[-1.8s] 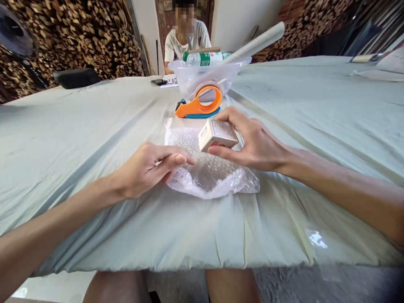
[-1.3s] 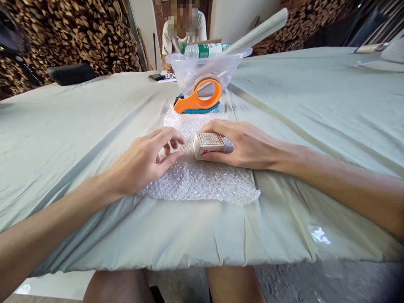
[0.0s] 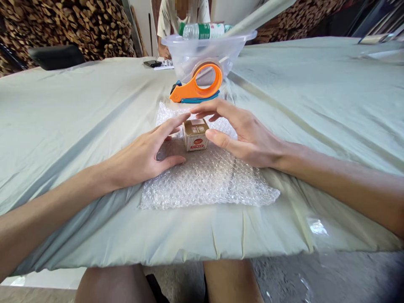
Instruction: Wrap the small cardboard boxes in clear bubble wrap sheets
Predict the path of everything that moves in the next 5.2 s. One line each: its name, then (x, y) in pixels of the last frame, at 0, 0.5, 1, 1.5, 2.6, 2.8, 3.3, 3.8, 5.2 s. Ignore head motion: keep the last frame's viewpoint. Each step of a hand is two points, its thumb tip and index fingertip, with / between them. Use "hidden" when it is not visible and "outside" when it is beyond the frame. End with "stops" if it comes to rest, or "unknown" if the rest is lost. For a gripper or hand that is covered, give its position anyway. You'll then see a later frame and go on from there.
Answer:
small cardboard box: (196, 135) (194, 136) (192, 133) (193, 132) (191, 134) stops
clear bubble wrap sheet: (202, 164) (202, 164) (202, 164) (202, 164) (200, 168) (195, 170) (197, 170) (201, 168) (198, 165)
left hand: (183, 158)/(193, 114) (181, 153)/(195, 115) (181, 152)/(201, 123) (176, 145)/(202, 119) (183, 146)/(187, 123) (181, 144)/(186, 124) (181, 143)/(187, 121) (184, 148)/(191, 125) (157, 122)/(155, 111)
right hand: (204, 133)/(187, 116) (198, 141)/(189, 115) (200, 128)/(189, 114) (198, 141)/(183, 119) (198, 143)/(186, 123) (193, 145)/(186, 121) (197, 140)/(185, 120) (201, 140)/(186, 117) (307, 138)/(288, 131)

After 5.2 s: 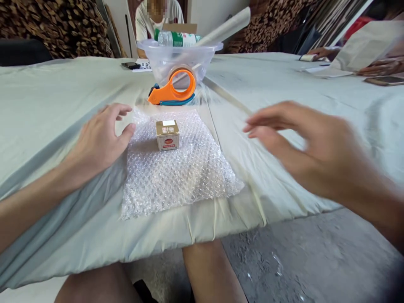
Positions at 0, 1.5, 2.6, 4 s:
clear bubble wrap sheet: (175, 162) (179, 159) (172, 160) (163, 125)
left hand: (135, 123)/(133, 112) (152, 118)/(160, 109) (169, 128)/(171, 115) (176, 129)/(162, 135)
right hand: (254, 133)/(244, 128) (167, 134)/(163, 130) (162, 129)/(163, 122) (168, 150)/(173, 138)

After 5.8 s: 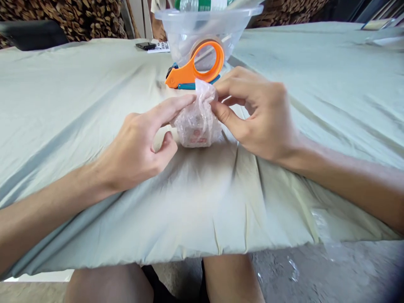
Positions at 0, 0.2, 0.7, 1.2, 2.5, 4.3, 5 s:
small cardboard box: (196, 130) (204, 131) (205, 134) (199, 132) (192, 133) (191, 134) (194, 134)
clear bubble wrap sheet: (197, 120) (205, 116) (204, 126) (198, 129) (191, 129) (191, 134) (195, 133)
strip of clear tape: (321, 224) (321, 224) (321, 224) (321, 224) (321, 224) (303, 95) (203, 90)
left hand: (173, 132)/(201, 99) (181, 131)/(213, 92) (183, 121)/(207, 128) (183, 127)/(201, 119) (191, 119)/(200, 104) (215, 139)/(202, 126) (209, 144)/(201, 136)
right hand: (205, 108)/(208, 115) (212, 108)/(216, 90) (213, 117)/(201, 116) (197, 150)/(197, 120) (199, 135)/(205, 122) (338, 58)/(323, 73) (208, 87)/(208, 93)

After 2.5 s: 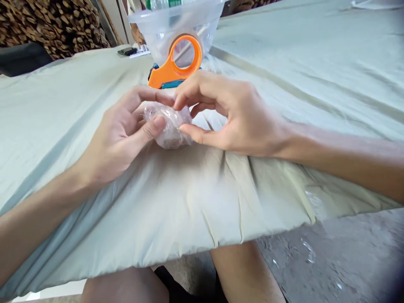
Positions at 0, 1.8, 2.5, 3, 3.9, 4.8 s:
small cardboard box: (170, 130) (169, 131) (173, 131) (174, 131) (179, 131) (174, 134)
clear bubble wrap sheet: (169, 126) (169, 131) (174, 130) (174, 130) (179, 131) (174, 134)
strip of clear tape: (314, 202) (272, 68) (173, 82) (174, 107) (169, 111) hidden
left hand: (167, 116)/(174, 100) (192, 132)/(180, 122) (189, 138)/(180, 131) (189, 136)/(175, 133) (177, 126)/(169, 139) (177, 118)/(171, 112)
right hand: (177, 130)/(181, 117) (290, 29)/(280, 47) (179, 82)/(179, 88) (182, 95)/(177, 108) (175, 100)/(177, 115) (183, 150)/(184, 134)

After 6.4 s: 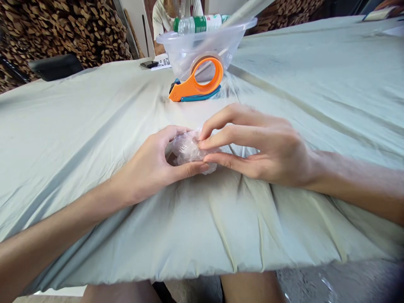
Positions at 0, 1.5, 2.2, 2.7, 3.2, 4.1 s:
left hand: (221, 163)/(198, 141) (196, 152)/(190, 129) (190, 162)/(223, 134) (190, 163)/(220, 129) (188, 163)/(226, 135) (190, 159)/(208, 124)
right hand: (206, 155)/(206, 155) (206, 140)/(187, 116) (201, 147)/(203, 136) (203, 143)/(218, 133) (208, 147)/(213, 133) (206, 155)/(204, 135)

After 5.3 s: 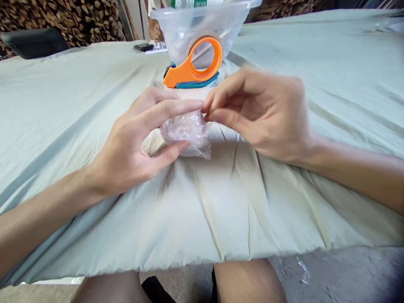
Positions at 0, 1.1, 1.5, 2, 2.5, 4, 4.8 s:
small cardboard box: (186, 133) (187, 130) (189, 132) (195, 126) (194, 130) (198, 134) (201, 131)
clear bubble wrap sheet: (187, 134) (187, 130) (183, 136) (189, 128) (188, 132) (192, 134) (195, 129)
left hand: (186, 143)/(208, 104) (175, 138)/(210, 115) (181, 151)/(182, 149) (192, 142)/(194, 107) (182, 137)/(177, 120) (188, 140)/(185, 149) (185, 135)/(188, 105)
right hand: (203, 120)/(216, 116) (198, 129)/(209, 129) (191, 146)/(186, 115) (189, 138)/(202, 118) (188, 147)/(206, 120) (201, 131)/(197, 130) (216, 108)/(232, 118)

